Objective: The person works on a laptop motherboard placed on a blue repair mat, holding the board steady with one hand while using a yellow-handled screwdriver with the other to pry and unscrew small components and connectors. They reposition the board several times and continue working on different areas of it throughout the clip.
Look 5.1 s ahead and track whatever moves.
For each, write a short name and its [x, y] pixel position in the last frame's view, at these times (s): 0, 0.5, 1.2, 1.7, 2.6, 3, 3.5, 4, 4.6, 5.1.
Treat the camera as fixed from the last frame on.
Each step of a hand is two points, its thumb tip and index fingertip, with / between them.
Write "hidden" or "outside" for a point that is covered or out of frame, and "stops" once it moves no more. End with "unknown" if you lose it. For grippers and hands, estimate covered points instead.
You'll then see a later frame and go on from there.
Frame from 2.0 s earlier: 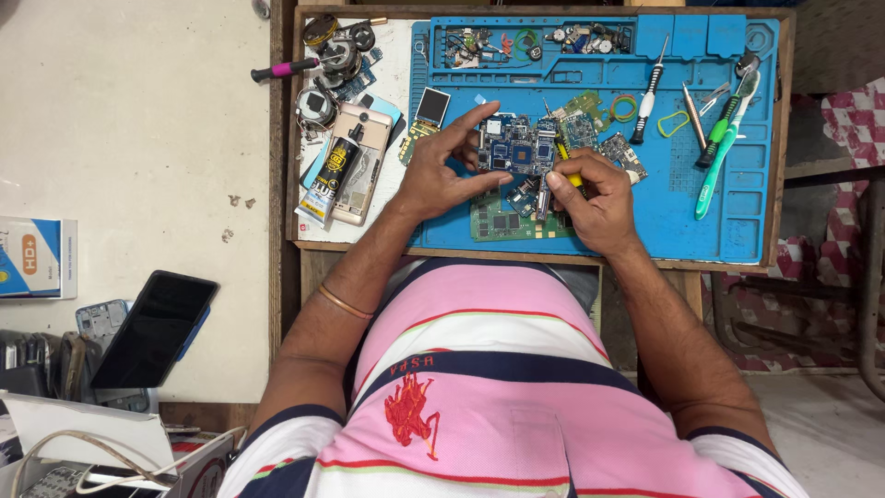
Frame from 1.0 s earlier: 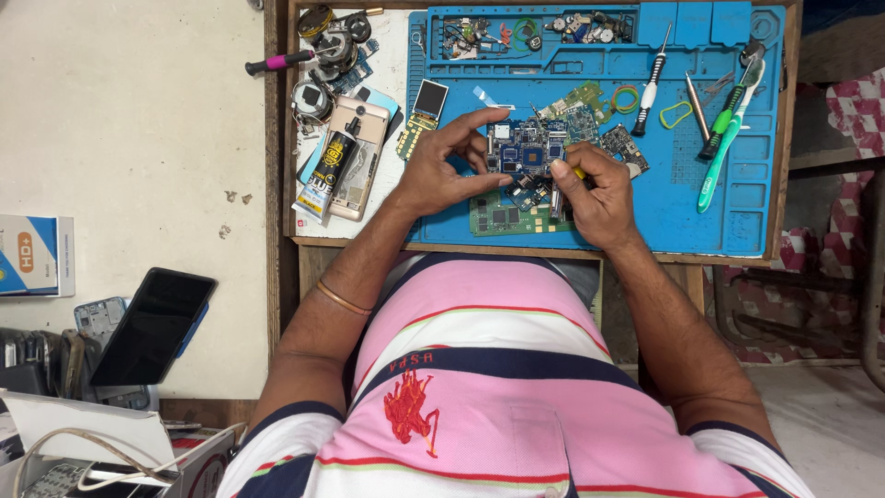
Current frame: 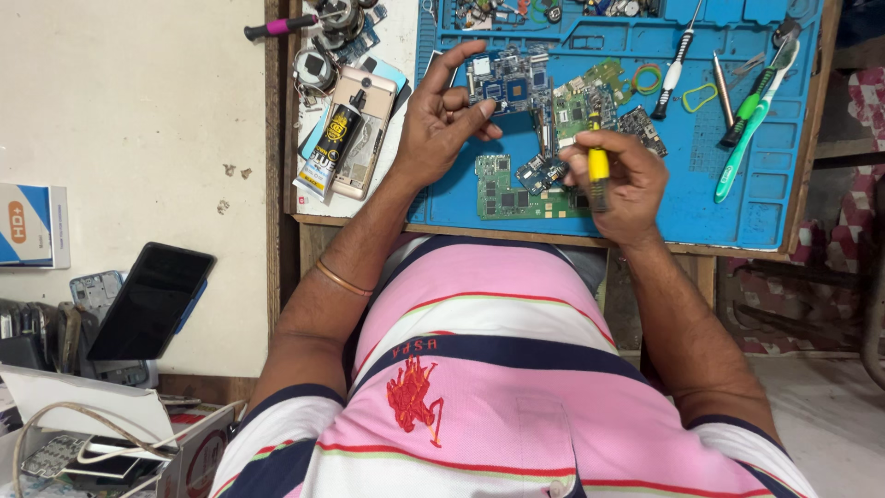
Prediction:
blue circuit board: [512, 84] [523, 114] [473, 73] [467, 62] [498, 79] [522, 112] stops
yellow-handled screwdriver: [597, 160] [586, 164] [643, 124] [594, 140] [594, 172] [591, 167] [582, 181] [577, 178] [567, 187] [582, 180]
left hand: [488, 108]/[476, 45] [503, 124]/[501, 79] [467, 88]/[444, 81] [466, 85]/[432, 35] [510, 124]/[462, 23] [519, 165]/[504, 50] [528, 165]/[502, 60] [529, 172]/[510, 68] stops
right hand: [571, 160]/[578, 132] [567, 161]/[572, 138] [603, 126]/[619, 108] [559, 160]/[579, 131] [571, 171]/[573, 137] [575, 173]/[574, 128] [569, 181]/[561, 153] [561, 180]/[560, 151] [548, 190]/[545, 163] [565, 178]/[558, 159]

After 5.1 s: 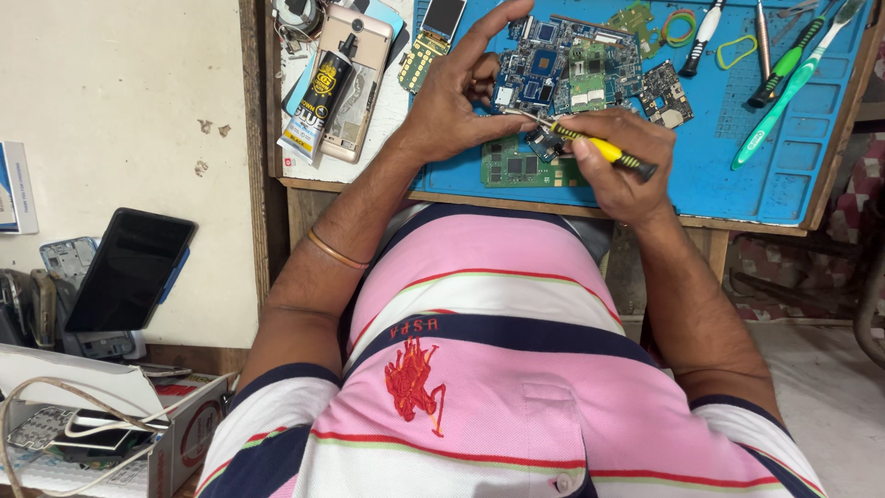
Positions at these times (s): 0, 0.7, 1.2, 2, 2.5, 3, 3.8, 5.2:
blue circuit board: [536, 66] [547, 76] [545, 74] [545, 89] [546, 73] [542, 64] [544, 71] [522, 112]
yellow-handled screwdriver: [595, 144] [596, 141] [620, 134] [603, 123] [663, 114] [609, 145] [628, 136] [607, 113]
left hand: [534, 128]/[516, 13] [529, 141]/[523, 28] [529, 136]/[523, 25] [528, 150]/[527, 34] [525, 134]/[520, 26] [518, 127]/[503, 24] [523, 127]/[519, 23] [488, 153]/[522, 50]
right hand: [576, 142]/[569, 120] [582, 138]/[565, 123] [605, 121]/[588, 121] [585, 125]/[587, 92] [644, 115]/[648, 86] [596, 143]/[587, 125] [615, 125]/[601, 125] [577, 118]/[583, 98]

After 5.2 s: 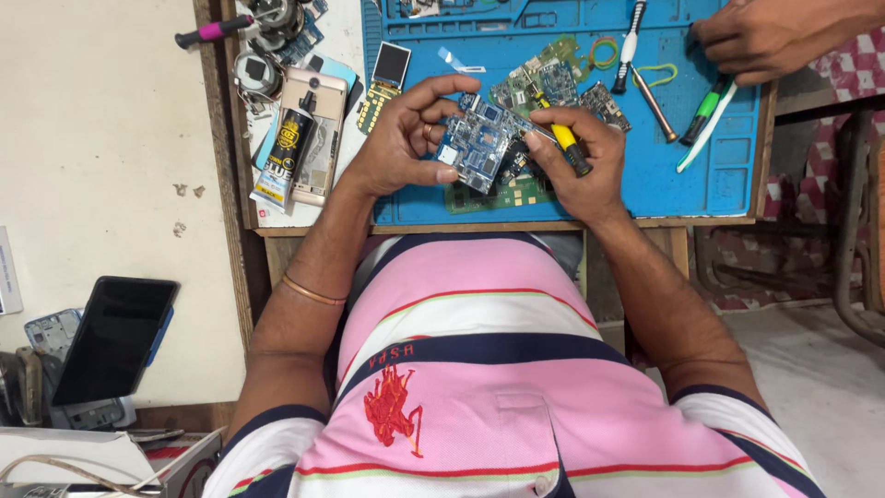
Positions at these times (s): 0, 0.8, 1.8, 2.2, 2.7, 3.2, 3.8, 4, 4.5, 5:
blue circuit board: [481, 140] [471, 141] [490, 125] [487, 128] [496, 126] [489, 134] [496, 128] [499, 135] [496, 120] [503, 120]
yellow-handled screwdriver: [560, 131] [555, 141] [587, 119] [588, 120] [594, 116] [586, 121] [546, 151] [547, 147] [550, 150] [555, 148]
left hand: [453, 181]/[473, 84] [449, 199]/[470, 76] [482, 191]/[483, 72] [489, 189]/[484, 85] [461, 102]/[482, 88] [467, 111]/[470, 111] [471, 104]/[472, 106] [478, 112]/[477, 108] [470, 96]/[469, 72] [483, 110]/[490, 75]
right hand: [533, 139]/[536, 121] [523, 142]/[529, 137] [569, 112]/[564, 114] [569, 112]/[563, 114] [577, 109]/[571, 113] [568, 115]/[565, 118] [520, 157]/[523, 148] [523, 154]/[525, 148] [514, 165]/[526, 140] [520, 157]/[529, 139]

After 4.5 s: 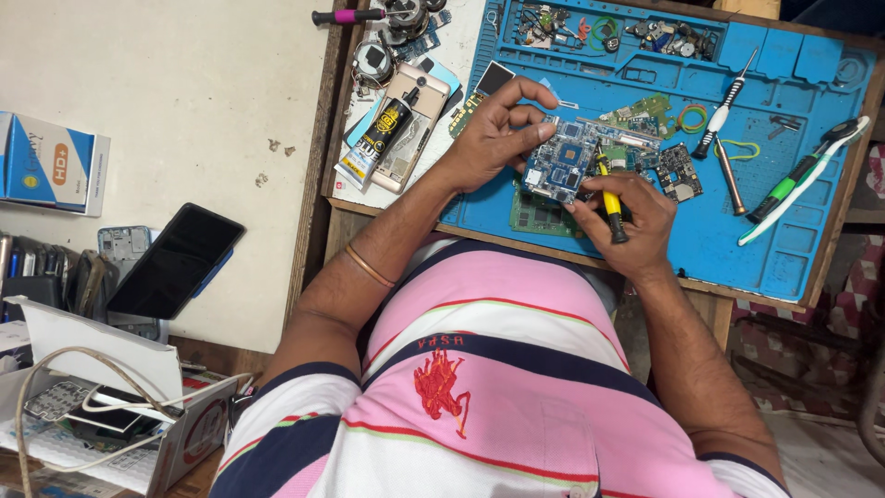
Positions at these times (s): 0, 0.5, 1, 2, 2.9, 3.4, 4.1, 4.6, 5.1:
blue circuit board: [564, 158] [571, 159] [587, 154] stops
yellow-handled screwdriver: [608, 198] [614, 197] [631, 188] [623, 194] stops
left hand: [547, 130]/[550, 108] [556, 145]/[569, 115] [555, 211]/[579, 94] [556, 194]/[571, 107] [559, 207]/[575, 114] [559, 205]/[575, 114] [561, 201]/[576, 120] [557, 204]/[573, 117] [557, 200]/[575, 123]
right hand: [570, 203]/[588, 183] [577, 197]/[591, 183] [602, 183]/[612, 178] [589, 189]/[600, 182] stops

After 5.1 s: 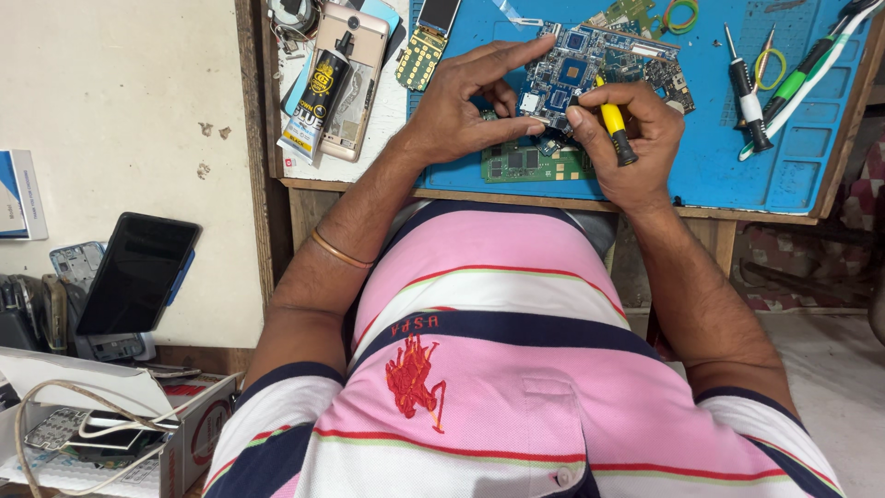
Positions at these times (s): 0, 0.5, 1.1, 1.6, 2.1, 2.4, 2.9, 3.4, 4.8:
blue circuit board: [566, 76] [566, 80] [554, 81] [547, 90] [551, 89] stops
left hand: [539, 135]/[546, 43] [539, 131]/[550, 49] [517, 84]/[523, 24] [512, 71]/[526, 57] [526, 80]/[538, 32] [540, 158]/[540, 16] [533, 151]/[540, 22] [527, 143]/[539, 29] [537, 148]/[550, 29]

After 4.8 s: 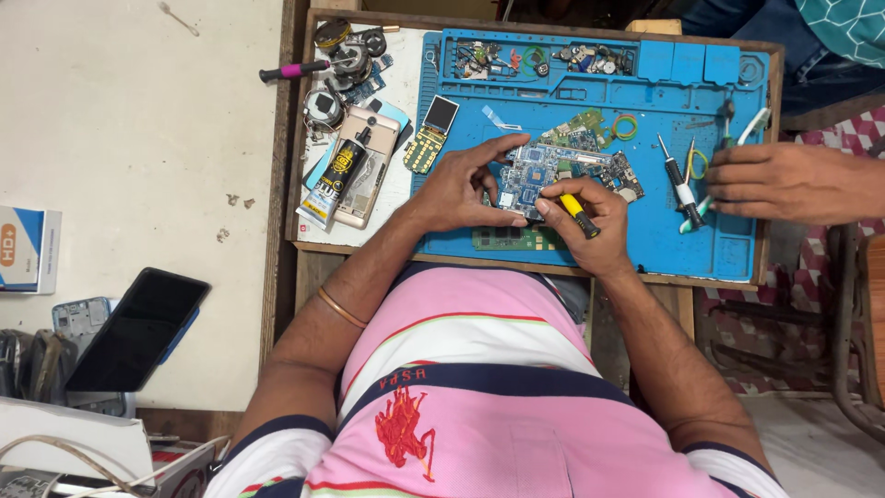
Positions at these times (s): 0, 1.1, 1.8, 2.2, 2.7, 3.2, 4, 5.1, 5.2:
left hand: [518, 228]/[526, 136] [526, 218]/[520, 126] [531, 222]/[525, 131] [529, 220]/[526, 133] [530, 222]/[528, 131] [522, 210]/[521, 131] [509, 160]/[519, 144] [510, 160]/[514, 153] [508, 160]/[512, 152]

